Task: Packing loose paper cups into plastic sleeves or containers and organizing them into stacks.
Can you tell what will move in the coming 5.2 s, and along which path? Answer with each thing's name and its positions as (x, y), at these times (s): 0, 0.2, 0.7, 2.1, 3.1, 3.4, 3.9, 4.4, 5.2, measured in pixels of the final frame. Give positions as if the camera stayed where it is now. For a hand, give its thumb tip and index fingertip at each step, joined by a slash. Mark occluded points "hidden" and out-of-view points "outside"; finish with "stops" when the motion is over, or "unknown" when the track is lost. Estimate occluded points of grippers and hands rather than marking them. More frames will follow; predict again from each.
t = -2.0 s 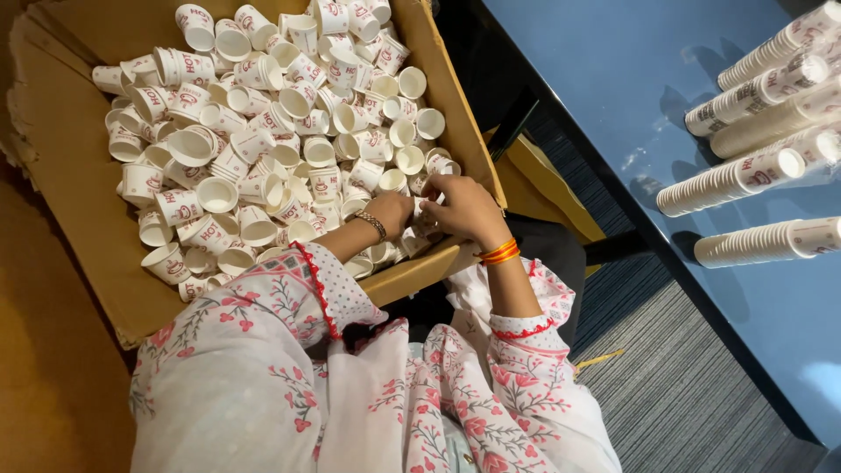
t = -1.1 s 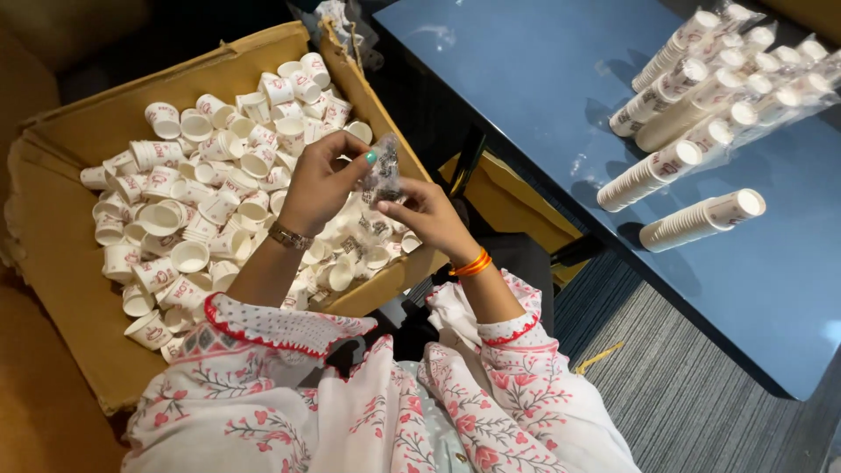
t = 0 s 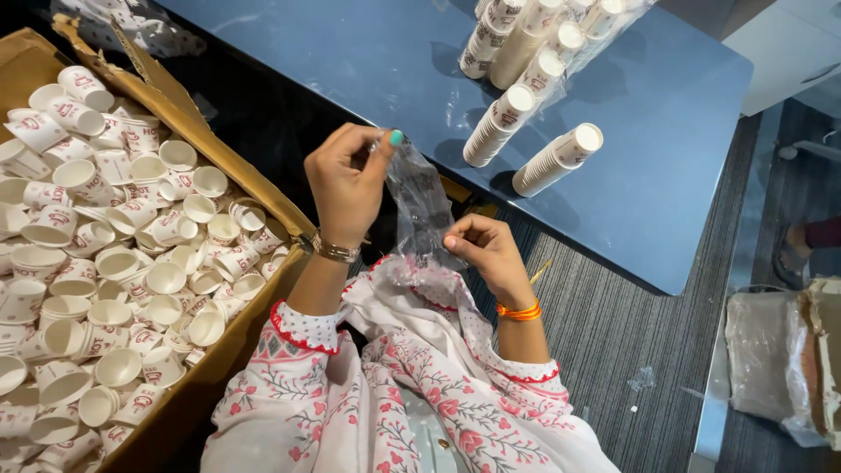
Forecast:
clear printed plastic sleeve: (418, 204) (393, 174) (409, 185) (479, 218) (486, 155) (479, 144) (478, 207) (448, 228) (450, 226)
stack of white paper cups: (498, 126) (498, 126) (498, 126) (498, 126) (495, 131) (482, 135) (476, 204) (448, 228) (450, 226)
left hand: (398, 137)/(392, 141) (334, 115)/(335, 134) (350, 149)/(346, 169) (463, 165)/(454, 167) (460, 133)/(463, 119) (449, 158)/(448, 143) (436, 145)/(436, 144) (457, 168)/(449, 162) (460, 171)/(453, 165)
right hand: (448, 241)/(449, 240) (475, 215)/(474, 210) (447, 214)/(450, 196) (504, 185)/(506, 184) (498, 153)/(500, 148) (486, 166)/(489, 160) (454, 175)/(470, 151) (474, 174)/(467, 163) (471, 171)/(485, 147)

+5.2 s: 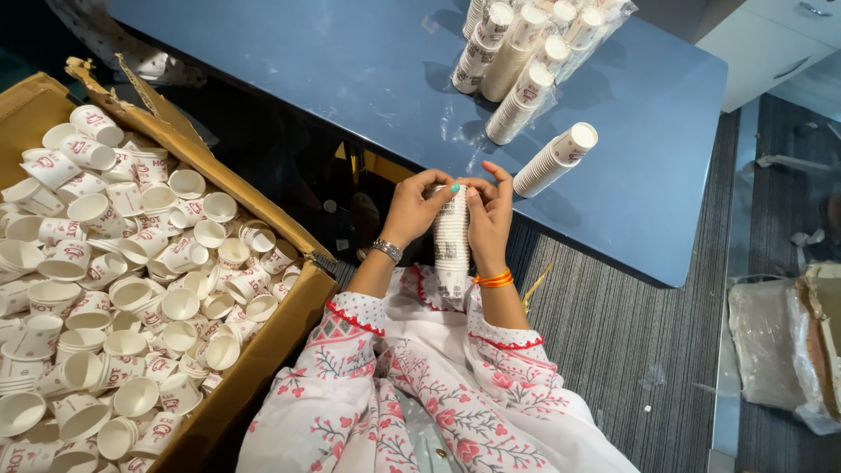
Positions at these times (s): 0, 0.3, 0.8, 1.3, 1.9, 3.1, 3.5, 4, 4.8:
clear printed plastic sleeve: (451, 243) (427, 231) (489, 103) (446, 99) stops
stack of white paper cups: (451, 243) (427, 231) (489, 103) (446, 99) stops
left hand: (458, 189)/(452, 184) (423, 165)/(435, 177) (269, 244)/(265, 212) (234, 334)/(231, 317) (177, 307)/(168, 302) (218, 311)/(220, 286) (228, 321)/(233, 303) (239, 326)/(238, 293) (226, 308)/(233, 296)
right hand: (469, 189)/(482, 165) (426, 223)/(425, 186) (466, 131)/(494, 117) (328, 214)/(323, 193) (270, 295)/(263, 295) (263, 299)/(259, 296) (259, 297)/(258, 295) (259, 299)/(260, 295) (252, 300)/(252, 296)

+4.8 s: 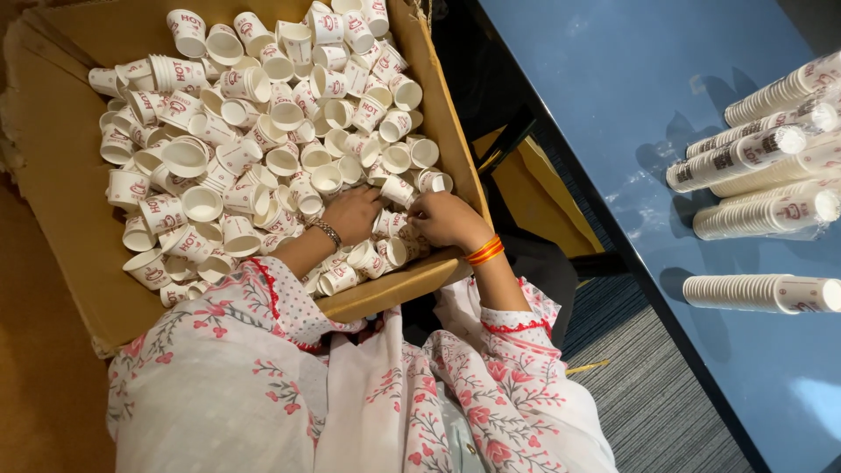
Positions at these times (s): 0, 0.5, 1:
left hand: (373, 212)/(382, 205) (371, 204)/(373, 203) (390, 193)/(391, 188)
right hand: (411, 222)/(410, 218) (411, 211)/(410, 206) (347, 259)/(331, 237)

